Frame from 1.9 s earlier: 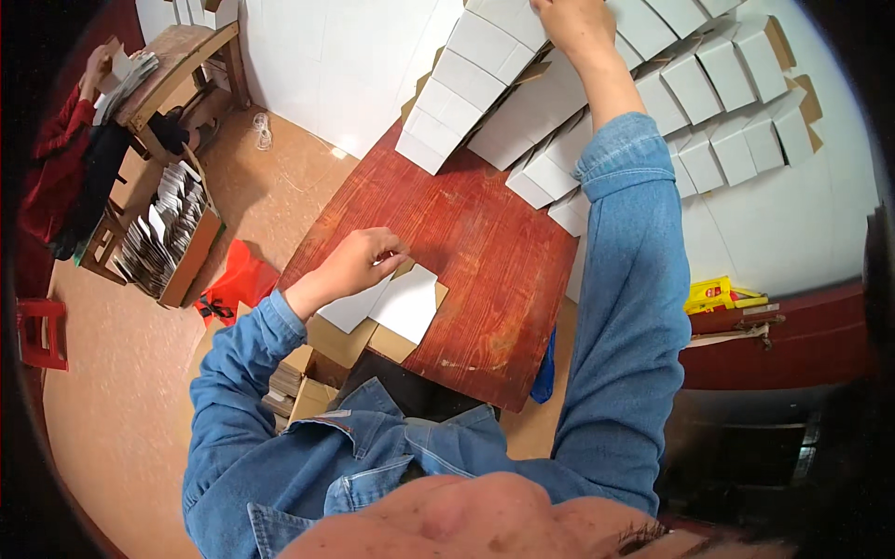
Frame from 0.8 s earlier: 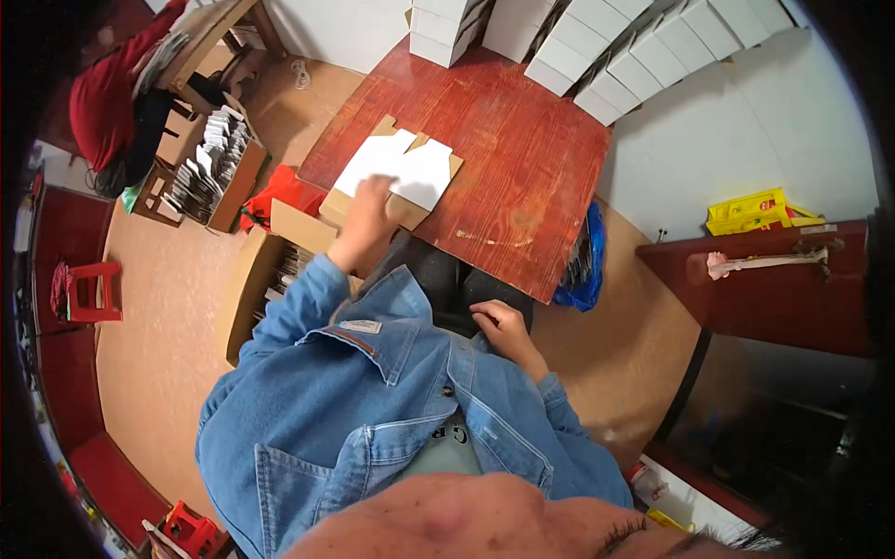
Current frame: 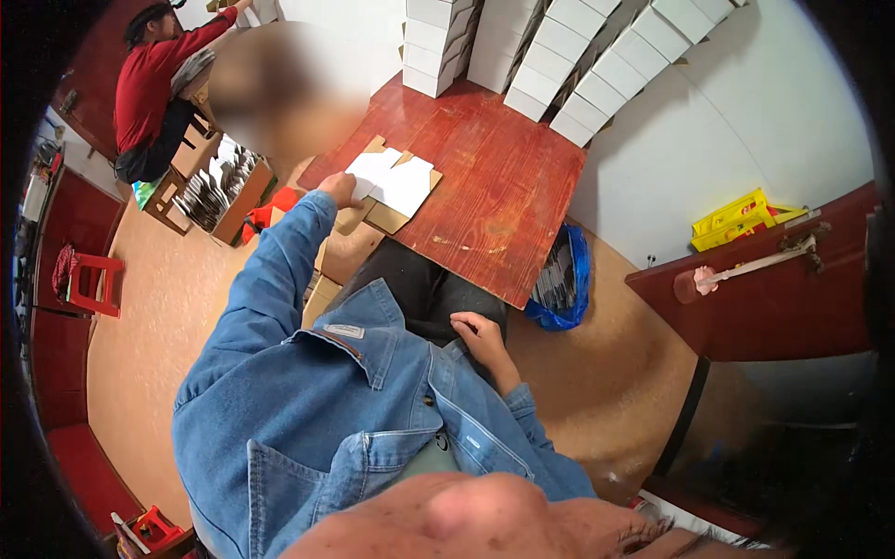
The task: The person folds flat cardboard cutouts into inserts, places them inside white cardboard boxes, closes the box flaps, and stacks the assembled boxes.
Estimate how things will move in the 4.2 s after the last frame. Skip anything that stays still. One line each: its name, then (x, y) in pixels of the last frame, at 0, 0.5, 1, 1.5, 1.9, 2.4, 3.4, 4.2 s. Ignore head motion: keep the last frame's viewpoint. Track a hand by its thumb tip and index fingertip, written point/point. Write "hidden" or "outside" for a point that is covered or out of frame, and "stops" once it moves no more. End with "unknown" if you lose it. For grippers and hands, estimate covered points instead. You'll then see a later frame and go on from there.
white cardboard box: (389, 184) (384, 185) (388, 223) (435, 281) (466, 248) (469, 255) (476, 260) (448, 289)
left hand: (359, 206)/(347, 184) (359, 197)/(349, 187) (364, 207)/(375, 192) (425, 249)/(439, 247) (458, 282)/(467, 240) (457, 244)/(450, 218) (463, 286)/(468, 237) (437, 315)/(445, 243)
right hand: (457, 324)/(454, 317) (451, 322)/(449, 316) (492, 296)/(489, 283) (483, 258)/(487, 259) (489, 239)/(493, 252) (503, 235)/(505, 221) (499, 250)/(499, 242) (463, 284)/(467, 259)

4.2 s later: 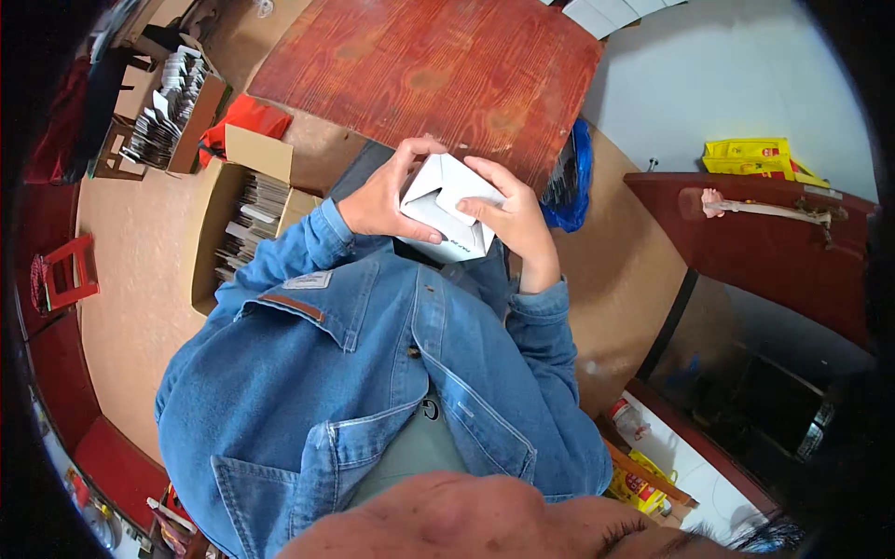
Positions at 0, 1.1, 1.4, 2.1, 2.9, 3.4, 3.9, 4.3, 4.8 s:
white cardboard box: (447, 207) (445, 73) (445, 73) (450, 48) hidden hidden hidden hidden hidden
left hand: (435, 240)/(441, 150) (382, 121)/(389, 129) (396, 138)/(393, 133) (359, 124)/(361, 116) (370, 112)/(374, 95) (370, 113)/(374, 96) unknown
right hand: (466, 199)/(469, 167) (471, 179)/(466, 172) (467, 153)/(476, 129) (484, 73)/(486, 66) unknown

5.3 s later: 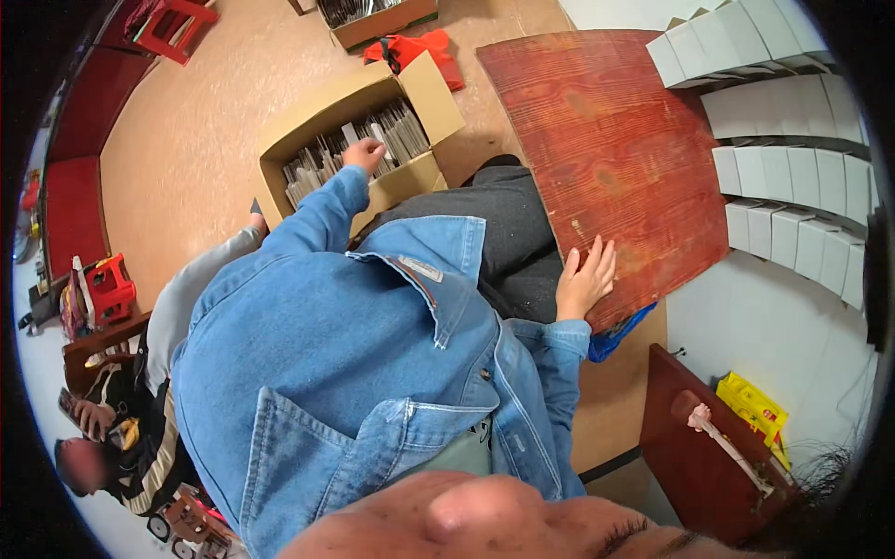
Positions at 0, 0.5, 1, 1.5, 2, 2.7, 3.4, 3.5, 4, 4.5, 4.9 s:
stack of flat cardboard cutouts: hidden (403, 133) (403, 130) (404, 124) (403, 122) (578, 55) (588, 135) stops
white cardboard box: hidden hidden hidden hidden hidden hidden hidden (585, 102) (558, 72) (580, 250) (657, 291)
left hand: (381, 150)/(377, 150) (427, 140)/(416, 143) (402, 137)/(390, 136) (423, 129)/(414, 125) (402, 129)/(397, 126) (453, 88)/(459, 78) (538, 112)/(545, 80) (530, 97)/(541, 75) (544, 119)/(557, 109) (550, 176)/(569, 178) (621, 268)/(660, 244)
right hand: (573, 253)/(598, 238) (575, 263)/(599, 247) (576, 262)/(600, 246) (573, 259)/(597, 245) (563, 254)/(591, 239) (569, 248)/(593, 236) (568, 252)/(591, 240) (569, 253)/(591, 241) (642, 302)/(650, 286) (642, 320)/(641, 302) (666, 314)/(656, 312)

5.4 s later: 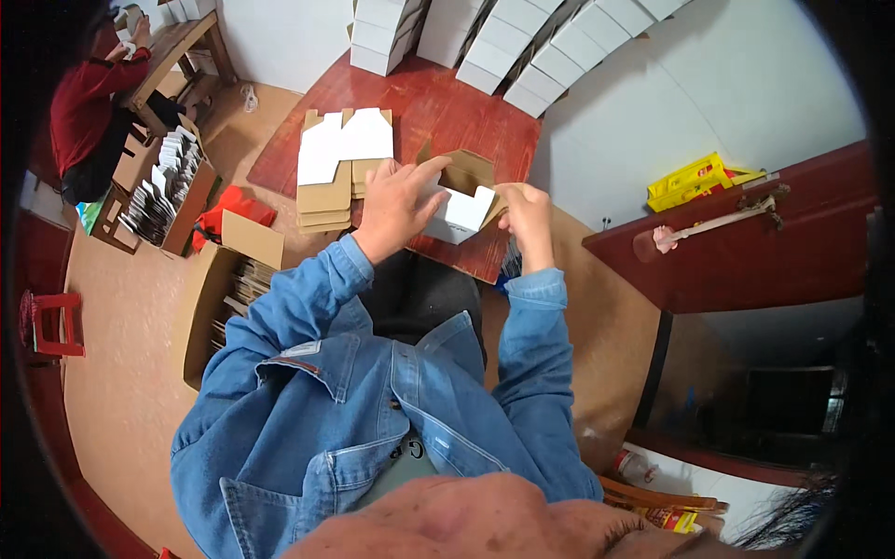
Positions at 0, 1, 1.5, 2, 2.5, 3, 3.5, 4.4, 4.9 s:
white cardboard box: (456, 198) (447, 191) (446, 204) (442, 211) (452, 227) (428, 270) (425, 286) (438, 227) (431, 189)
left hand: (440, 197)/(443, 169) (431, 181)/(421, 162) (437, 190)/(427, 168) (431, 204)/(419, 180) (440, 249)/(441, 191) (408, 297)/(415, 236) (411, 316)/(406, 243) (391, 218)/(401, 231) (405, 236)/(397, 228)
right hand: (508, 190)/(496, 199) (486, 180)/(483, 178) (481, 182)/(475, 179) (475, 203)/(467, 188) (464, 213)/(463, 204) (451, 253)/(447, 233) (431, 286)/(430, 254) (477, 242)/(455, 248) (458, 238)/(471, 222)

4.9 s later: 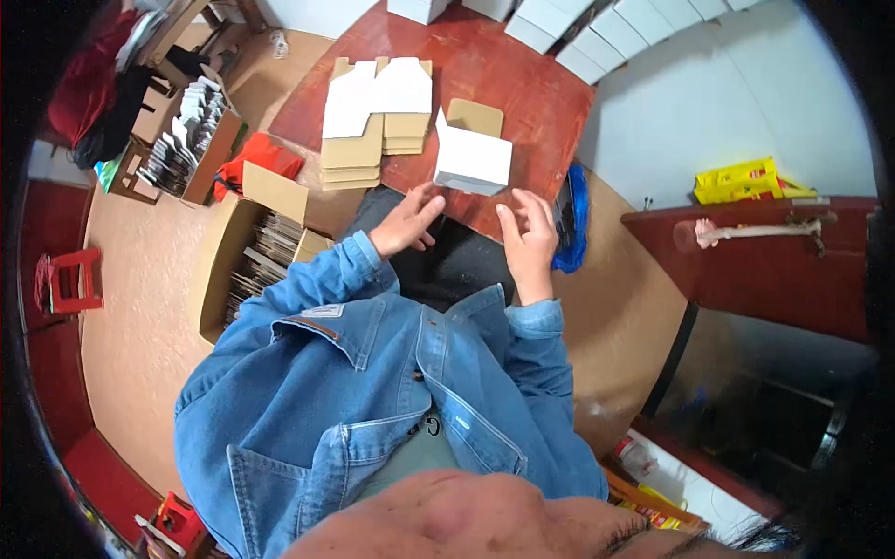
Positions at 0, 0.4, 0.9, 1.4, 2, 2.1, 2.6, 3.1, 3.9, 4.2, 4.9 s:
white cardboard box: (471, 151) (477, 153) (534, 133) stops
white cardboard box: hidden hidden (383, 95) (372, 111) (406, 239) (415, 221) (453, 194) (439, 200) (429, 213) (429, 227) (427, 238)
left hand: (439, 200)/(431, 187) (416, 199)/(411, 174) (375, 127)/(340, 102) (325, 114)/(323, 99) (386, 185)/(397, 176) (375, 169)/(383, 160) (442, 244)/(447, 194) (430, 205)/(417, 178) (418, 212)/(407, 163) (423, 244)/(408, 177) (411, 272)/(424, 209)
right hand: (496, 208)/(512, 191) (484, 163)/(494, 149) (516, 160)/(519, 149) (485, 225)/(483, 217) (471, 223)/(468, 195) (482, 216)/(481, 203) (493, 199)/(492, 206) (491, 184)/(484, 182) (460, 206)/(459, 186) (452, 210)/(454, 191) (458, 223)/(450, 204)

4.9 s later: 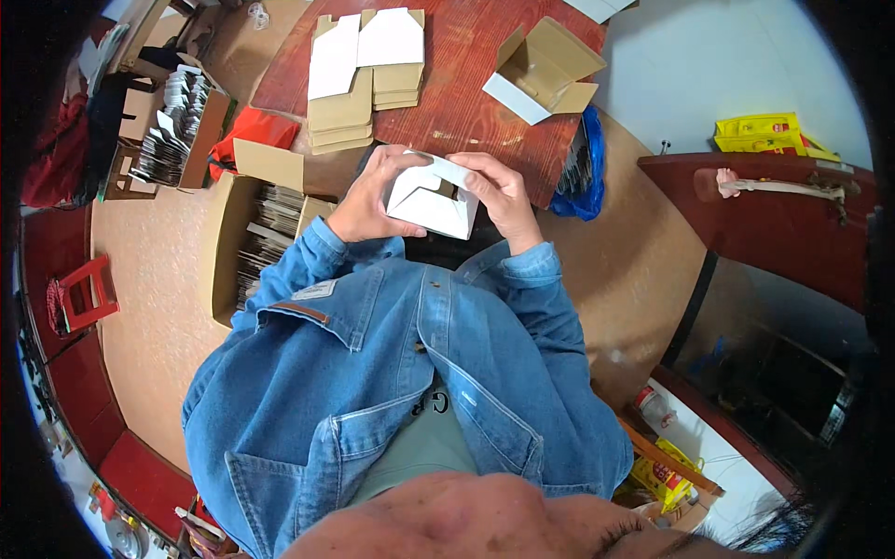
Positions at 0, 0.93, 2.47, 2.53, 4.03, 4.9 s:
white cardboard box: (432, 196) (434, 194) (442, 124) (453, 120) (454, 124) hidden
left hand: (418, 233)/(426, 164) (425, 229)/(415, 149) (398, 141)/(389, 125) (408, 145)/(398, 127) (423, 180)/(411, 118) (339, 67)/(312, 18)
right hand: (464, 177)/(455, 156) (446, 202)/(445, 163) (514, 247)/(508, 252) (572, 234)/(573, 239) (439, 132)/(435, 128) unknown

